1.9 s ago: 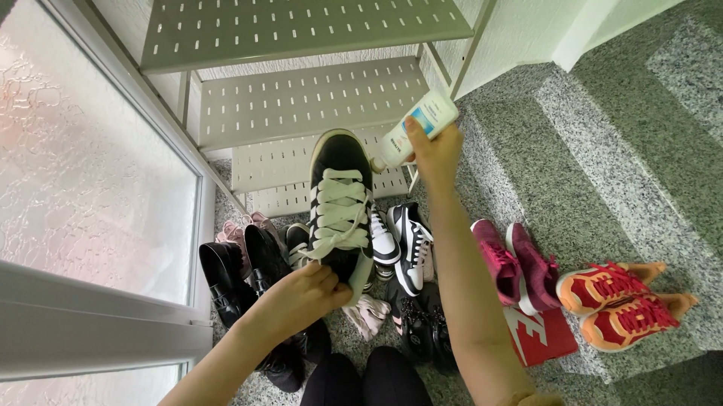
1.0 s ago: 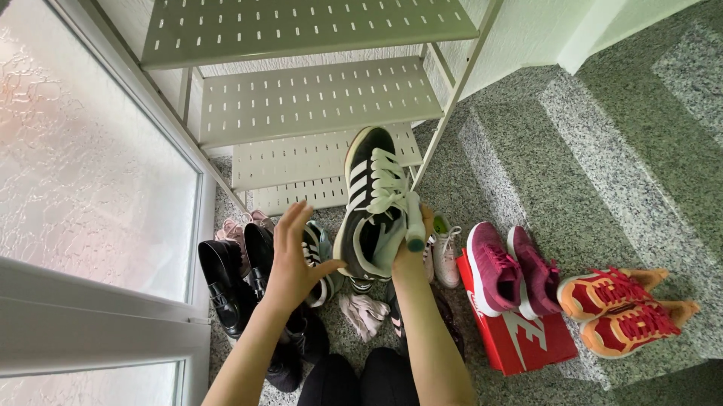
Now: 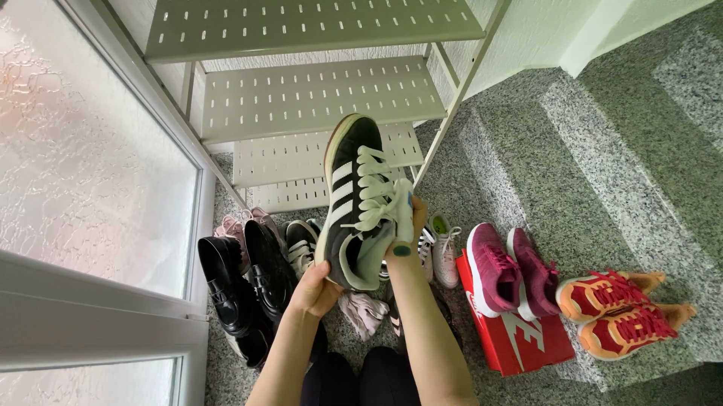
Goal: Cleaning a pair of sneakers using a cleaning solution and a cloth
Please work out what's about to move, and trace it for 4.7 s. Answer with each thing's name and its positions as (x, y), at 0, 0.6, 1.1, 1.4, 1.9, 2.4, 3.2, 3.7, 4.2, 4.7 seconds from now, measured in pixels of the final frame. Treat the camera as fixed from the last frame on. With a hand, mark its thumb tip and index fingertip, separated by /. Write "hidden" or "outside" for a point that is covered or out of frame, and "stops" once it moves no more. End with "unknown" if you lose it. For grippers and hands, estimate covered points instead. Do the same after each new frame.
black sneaker with white stripes: (356, 203) (342, 188) (332, 176) (337, 176) (338, 185) (330, 177) (332, 184) (343, 188) (349, 194) (329, 187)
white shoe cleaner bottle: (403, 218) (382, 137) (346, 194) (331, 228) (367, 149) (343, 198) (356, 171) (403, 96) (426, 107) (406, 145)
left hand: (331, 260)/(341, 248) (340, 246)/(313, 217) (343, 246)/(305, 215) (340, 244)/(302, 214) (344, 250)/(302, 213) (340, 244)/(299, 212) (344, 248)/(301, 214) (344, 257)/(305, 217) (331, 273)/(322, 230) (309, 260)/(310, 222)
right hand: (422, 202)/(404, 196) (360, 146)/(374, 116) (325, 200)/(334, 174) (316, 239)/(320, 208) (343, 156)/(357, 131) (323, 204)/(331, 182) (335, 174)/(344, 149) (386, 95)/(408, 85) (435, 92)/(426, 98) (411, 134)/(405, 137)

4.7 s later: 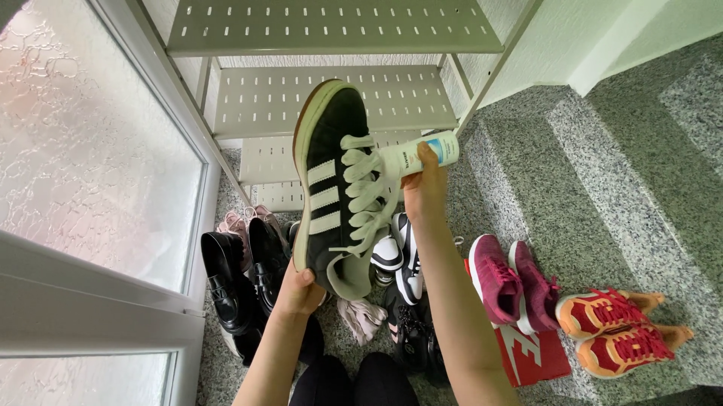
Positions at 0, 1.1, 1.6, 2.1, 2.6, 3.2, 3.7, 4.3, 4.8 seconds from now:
black sneaker with white stripes: (339, 192) (354, 248) (356, 257) (345, 255) (343, 310) stops
black sneaker with white stripes: (294, 235) (294, 235) (294, 235) (294, 235) (294, 235) (308, 241) (309, 240) (315, 255) (332, 263)
white shoe cleaner bottle: (418, 155) (369, 302) (351, 308) (353, 315) (390, 292) (430, 282) (424, 271) (423, 263) (418, 261)
left hand: (317, 265)/(319, 226) (334, 283)/(358, 283) (338, 295)/(353, 299) (352, 302)/(344, 292) (330, 306)/(332, 307) (321, 302)/(325, 296) (327, 297)/(317, 292) (322, 303)/(312, 280) (326, 306)/(311, 281)
right hand: (424, 144)/(417, 146) (359, 306)/(357, 303) (350, 320)/(354, 313) (353, 328)/(356, 314) (400, 278)/(391, 280) (440, 270)/(429, 270) (440, 259)/(428, 260) (439, 254)/(428, 260) (431, 254)/(420, 253)

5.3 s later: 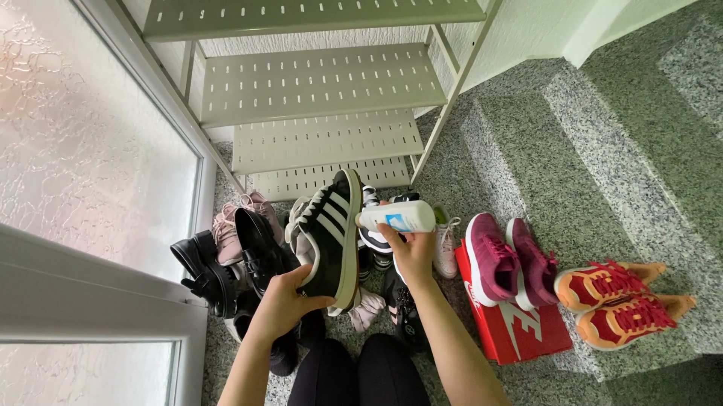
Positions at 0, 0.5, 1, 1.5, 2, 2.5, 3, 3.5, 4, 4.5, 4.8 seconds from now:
black sneaker with white stripes: (329, 241) (326, 228) (315, 208) (321, 206) (320, 188) (312, 170) (283, 160) (303, 168) (320, 180) (307, 173) (302, 172)
white shoe cleaner bottle: (398, 218) (388, 220) (374, 240) (386, 195) (386, 123) (386, 89) (354, 152) (392, 124) (419, 57) (396, 125) (394, 130)
left hand: (334, 301)/(324, 284) (334, 293)/(320, 282) (331, 278)/(309, 268) (340, 279)/(319, 264) (332, 262)/(320, 245) (324, 249)/(299, 241) (286, 251)/(274, 231) (306, 264)/(291, 246) (316, 283)/(298, 264) (306, 272)/(287, 256) (302, 272)/(270, 261)
right hand: (382, 227)/(392, 206) (373, 232)/(381, 210) (353, 255)/(372, 226) (367, 210)/(383, 184) (365, 137)/(368, 117) (364, 103)/(370, 84) (328, 167)/(350, 130) (366, 139)/(376, 109) (391, 75)/(401, 50) (368, 143)/(380, 107) (367, 148)/(378, 115)

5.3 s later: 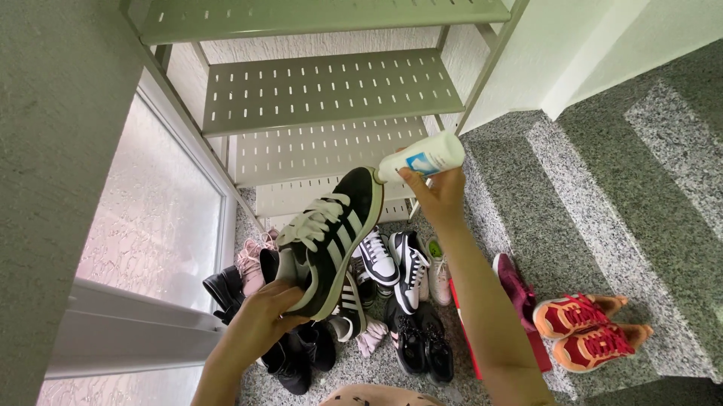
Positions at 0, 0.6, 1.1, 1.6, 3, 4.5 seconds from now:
black sneaker with white stripes: (330, 241) (326, 255) (314, 230) (316, 221) (312, 242) (310, 253)
white shoe cleaner bottle: (421, 158) (411, 147) (416, 182) (384, 228) (370, 225) (385, 229)
left hand: (311, 321)/(298, 311) (297, 328)/(290, 319) (310, 314)/(299, 297) (327, 303)/(309, 290) (340, 273)/(316, 271) (338, 256)/(325, 253)
right hand: (401, 173)/(415, 153) (403, 157)/(416, 132) (394, 193)/(402, 172) (366, 240)/(379, 213) (364, 243)/(378, 215) (364, 246)/(377, 227)

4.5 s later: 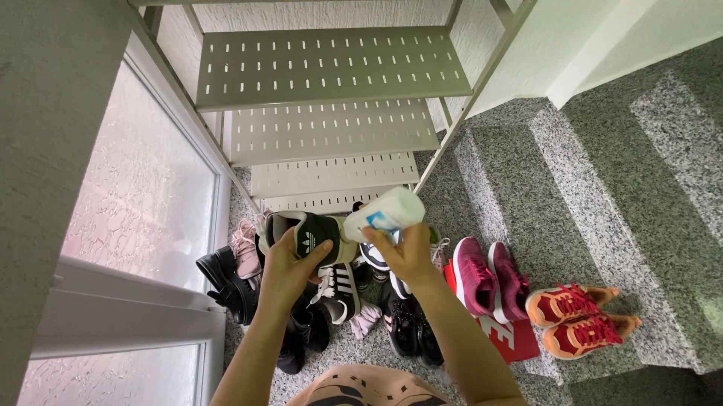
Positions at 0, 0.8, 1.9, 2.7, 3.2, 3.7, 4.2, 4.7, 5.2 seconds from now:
black sneaker with white stripes: (305, 238) (316, 244) (310, 239) (309, 246) (305, 240) (297, 230) (297, 224) (299, 223) (303, 222)
white shoe cleaner bottle: (383, 215) (373, 175) (369, 286) (369, 177) (369, 231) (347, 297) (347, 295) (346, 296) (352, 297)
left hand: (333, 242)/(320, 238) (338, 253)/(327, 242) (329, 238)/(318, 243) (333, 247)/(321, 248) (319, 231)/(312, 238) (294, 220)/(294, 230) (264, 226)/(273, 232) (255, 227)/(267, 233) (232, 224)/(253, 216)
right hand: (361, 232)/(374, 213) (364, 177)/(376, 159) (349, 294)/(368, 268) (357, 180)/(377, 159) (342, 237)/(361, 207) (343, 294)/(340, 292) (335, 282)/(330, 284) (334, 283)/(330, 286) (343, 288)/(337, 289)

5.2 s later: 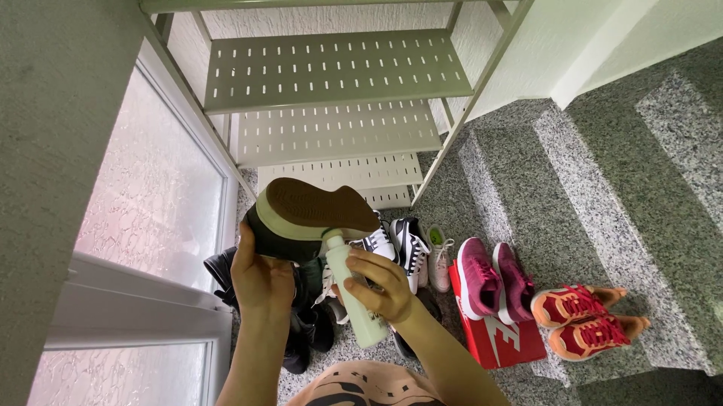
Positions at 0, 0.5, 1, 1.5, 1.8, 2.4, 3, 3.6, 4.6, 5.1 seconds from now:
black sneaker with white stripes: (308, 219) (303, 218) (300, 213) (296, 212) (294, 210) (291, 208) (295, 208) (292, 205) (289, 202) (282, 201)
white shoe cleaner bottle: (355, 291) (360, 287) (332, 287) (357, 277) (372, 268) (378, 268) (336, 288) (390, 257) (411, 228) (387, 236)
left hand: (239, 220)/(259, 212) (231, 222)/(251, 217) (231, 217)/(251, 211) (222, 219)/(246, 212) (217, 223)/(241, 213) (210, 225)/(233, 214) (214, 224)/(238, 215) (210, 224)/(234, 213) (202, 228)/(226, 213) (200, 228)/(228, 215)
right hand: (346, 282)/(341, 282) (350, 277)/(345, 276) (322, 278)/(314, 281) (344, 275)/(344, 267) (354, 266)/(366, 254) (355, 264)/(373, 253) (309, 290)/(329, 278) (371, 251)/(393, 241) (415, 226)/(413, 215) (380, 235)/(393, 223)

